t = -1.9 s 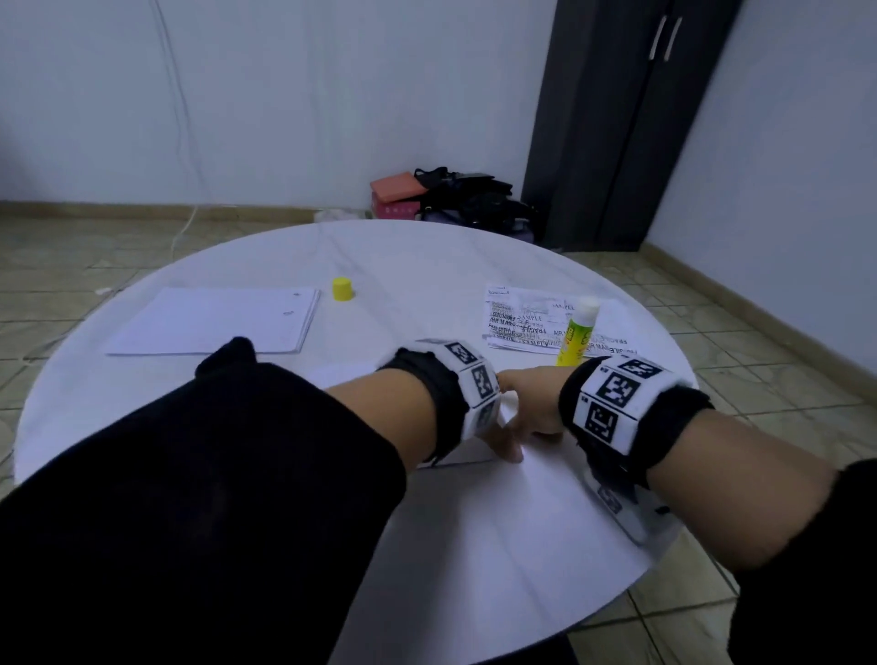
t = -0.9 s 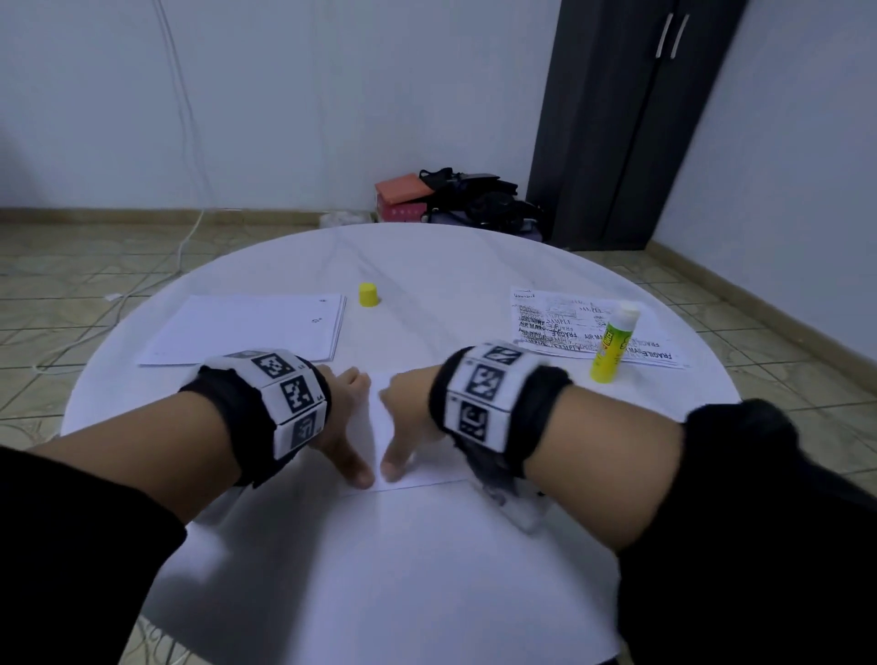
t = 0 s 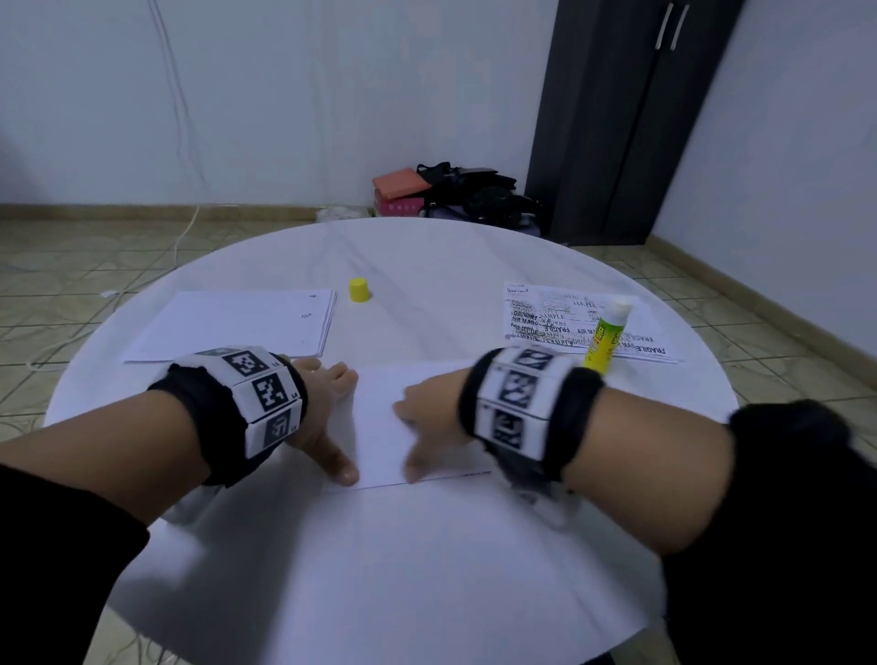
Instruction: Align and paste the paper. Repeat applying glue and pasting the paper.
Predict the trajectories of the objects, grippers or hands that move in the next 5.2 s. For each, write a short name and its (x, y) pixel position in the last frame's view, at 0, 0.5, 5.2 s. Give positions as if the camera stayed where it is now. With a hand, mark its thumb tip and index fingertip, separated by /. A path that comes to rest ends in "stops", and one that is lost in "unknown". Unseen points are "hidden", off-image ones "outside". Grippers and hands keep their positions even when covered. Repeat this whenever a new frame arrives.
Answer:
left hand: (358, 479)/(352, 371) (357, 474)/(350, 379) (534, 318)/(516, 287)
right hand: (403, 467)/(412, 421) (505, 464)/(475, 370) (622, 333)/(621, 329)

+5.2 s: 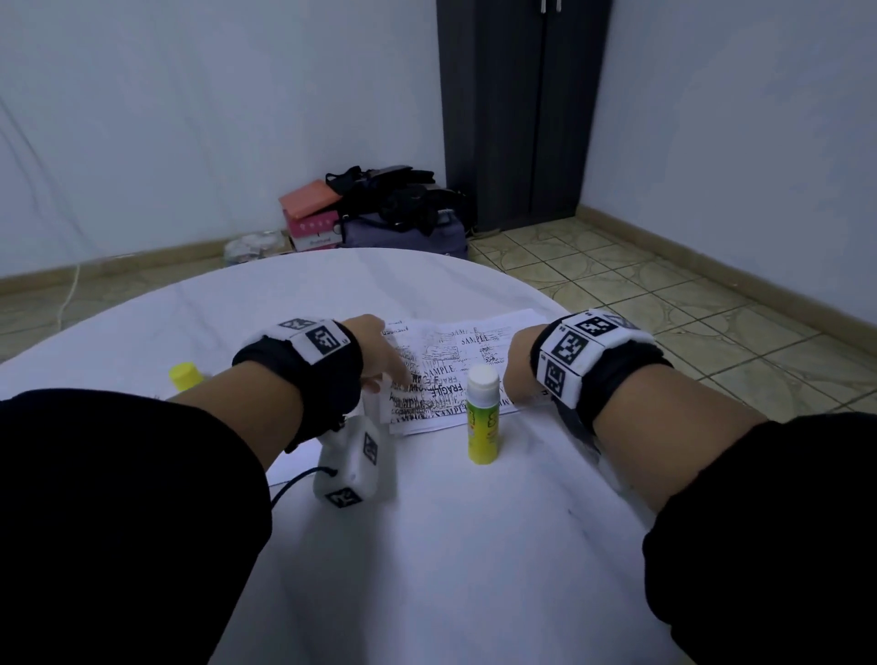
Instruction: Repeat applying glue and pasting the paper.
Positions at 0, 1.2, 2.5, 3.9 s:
paper printed with black stamps: (452, 370) (458, 355) (461, 343) (220, 548)
left hand: (410, 384)/(390, 340) (425, 349)/(418, 352) (433, 341)/(423, 345) (171, 546)/(185, 453)
right hand: (520, 381)/(524, 369) (522, 410)/(544, 385) (523, 359)/(516, 339) (347, 542)/(366, 538)

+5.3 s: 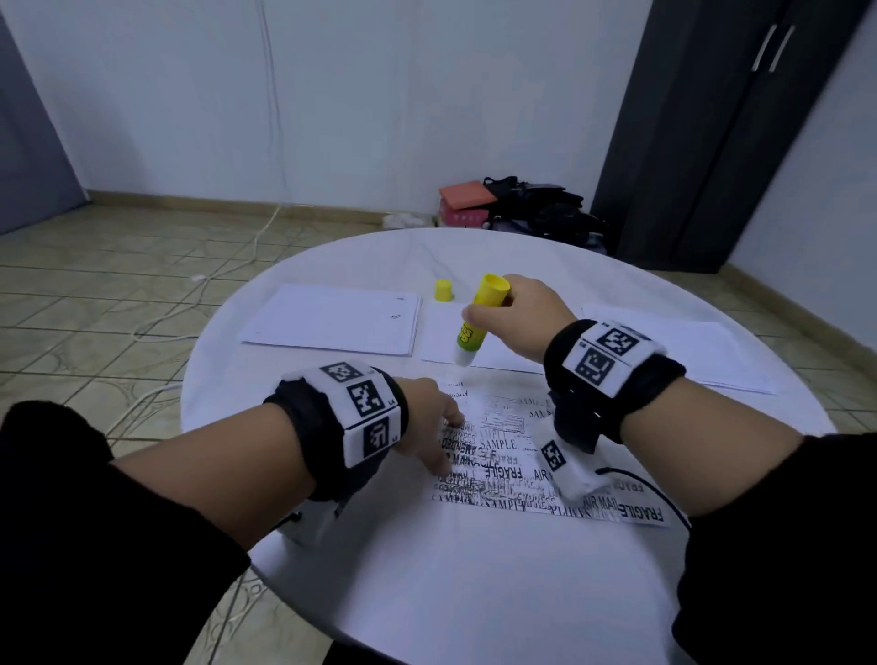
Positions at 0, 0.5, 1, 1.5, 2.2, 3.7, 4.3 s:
yellow glue stick: (480, 318) (461, 349) (569, 362) (585, 350) (450, 397) (629, 390) (655, 420)
left hand: (454, 472)/(462, 412) (455, 471)/(463, 412) (453, 474)/(462, 415) (454, 472)/(456, 413) (436, 487)/(435, 397) (425, 490)/(463, 387) (429, 486)/(464, 386)
right hand: (464, 309)/(484, 315) (447, 342)/(470, 344) (551, 355)/(577, 360) (569, 353)/(586, 352) (433, 395)/(465, 401) (610, 381)/(636, 392) (676, 451)/(674, 421)

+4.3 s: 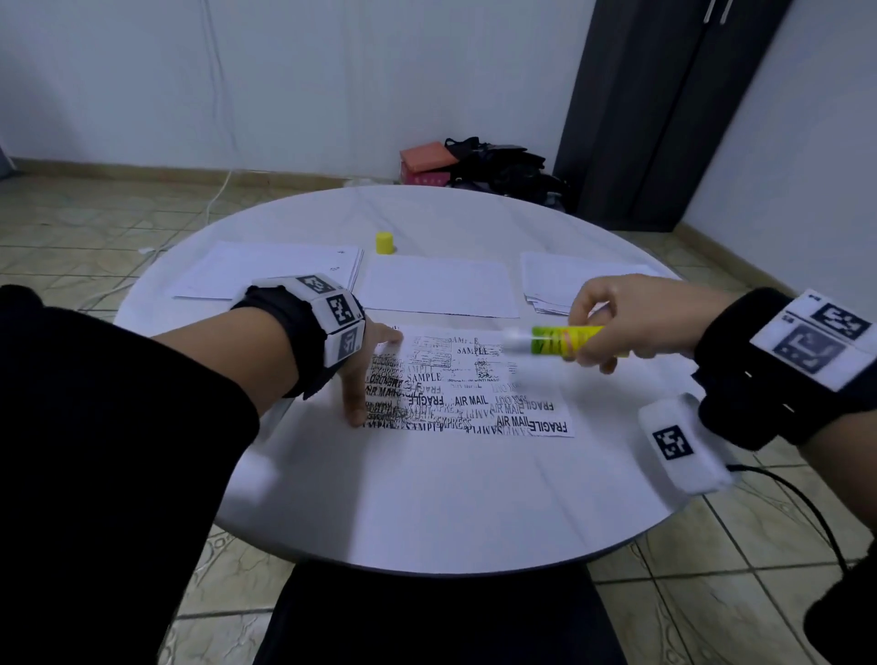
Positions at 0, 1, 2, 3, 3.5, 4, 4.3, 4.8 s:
yellow glue stick: (555, 340) (613, 305) stops
white sheet with small marks: (271, 269) (271, 269) (271, 269) (271, 269) (267, 263) (262, 257) (247, 259) (256, 261)
left hand: (356, 417)/(396, 328) (361, 424)/(381, 299) (233, 285)/(230, 273) unknown
right hand: (571, 366)/(573, 341) (603, 368)/(629, 356) (324, 298)/(334, 297) (312, 288)/(322, 270) unknown

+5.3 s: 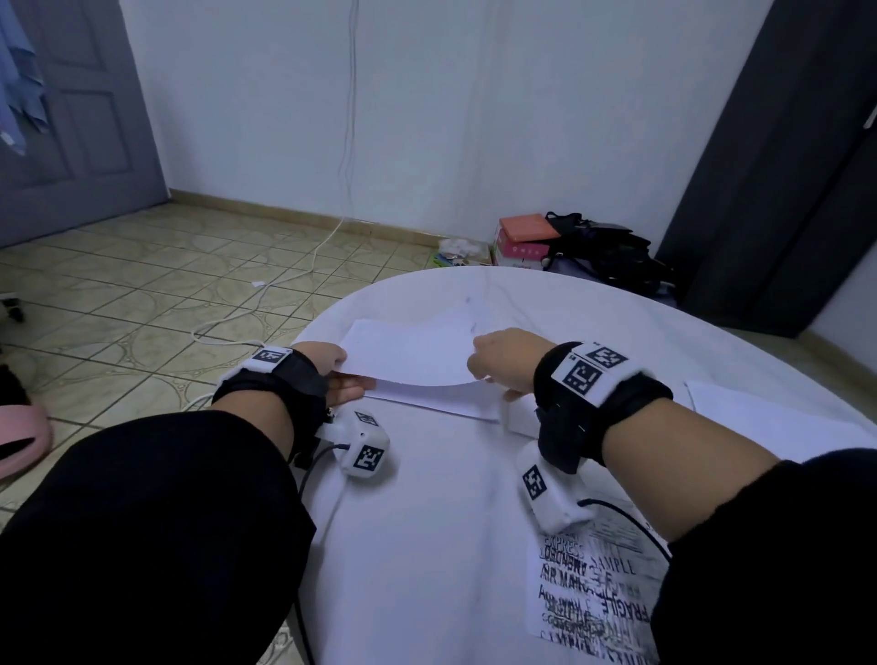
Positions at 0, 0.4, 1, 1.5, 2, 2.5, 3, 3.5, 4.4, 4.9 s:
white sheet with small marks: (411, 351) (478, 356) outside outside outside outside outside outside outside outside
left hand: (344, 359)/(342, 360) (369, 364)/(369, 362) (547, 548)/(572, 529) (555, 589)/(577, 572) (554, 593)/(575, 578) (554, 587)/(572, 571) (561, 591)/(576, 576) (558, 592)/(574, 574) stops
right hand: (479, 371)/(483, 373) (529, 384)/(550, 397) (849, 652)/(872, 641) outside outside outside outside outside outside outside

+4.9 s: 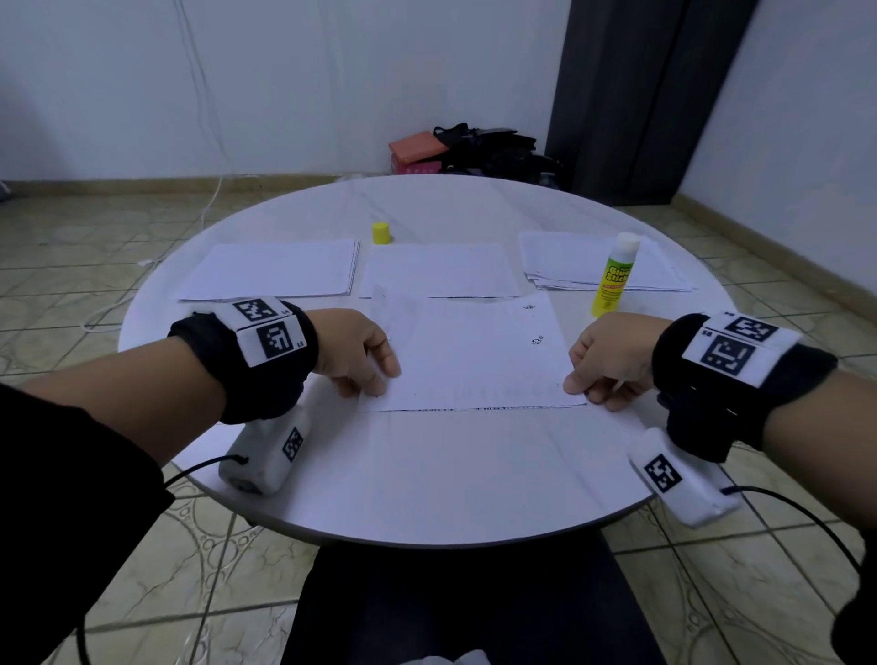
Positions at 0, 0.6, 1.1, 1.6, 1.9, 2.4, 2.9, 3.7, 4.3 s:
white sheet with small marks: (469, 352) (466, 352) (467, 352) (467, 352) (467, 351) (467, 356) (486, 371) stops
left hand: (384, 390)/(394, 374) (382, 391)/(392, 375) (383, 389)/(393, 374) (382, 390)/(393, 374) (382, 389)/(392, 374) (382, 390)/(388, 374) (528, 373)/(487, 346) (379, 410)/(379, 335) (379, 405)/(391, 300)
right hand: (574, 394)/(585, 379) (577, 395)/(587, 378) (576, 396)/(588, 379) (577, 398)/(586, 376) (578, 396)/(580, 379) (570, 392)/(551, 329) (563, 388)/(546, 343) (562, 378)/(582, 380) (396, 390)/(394, 350)

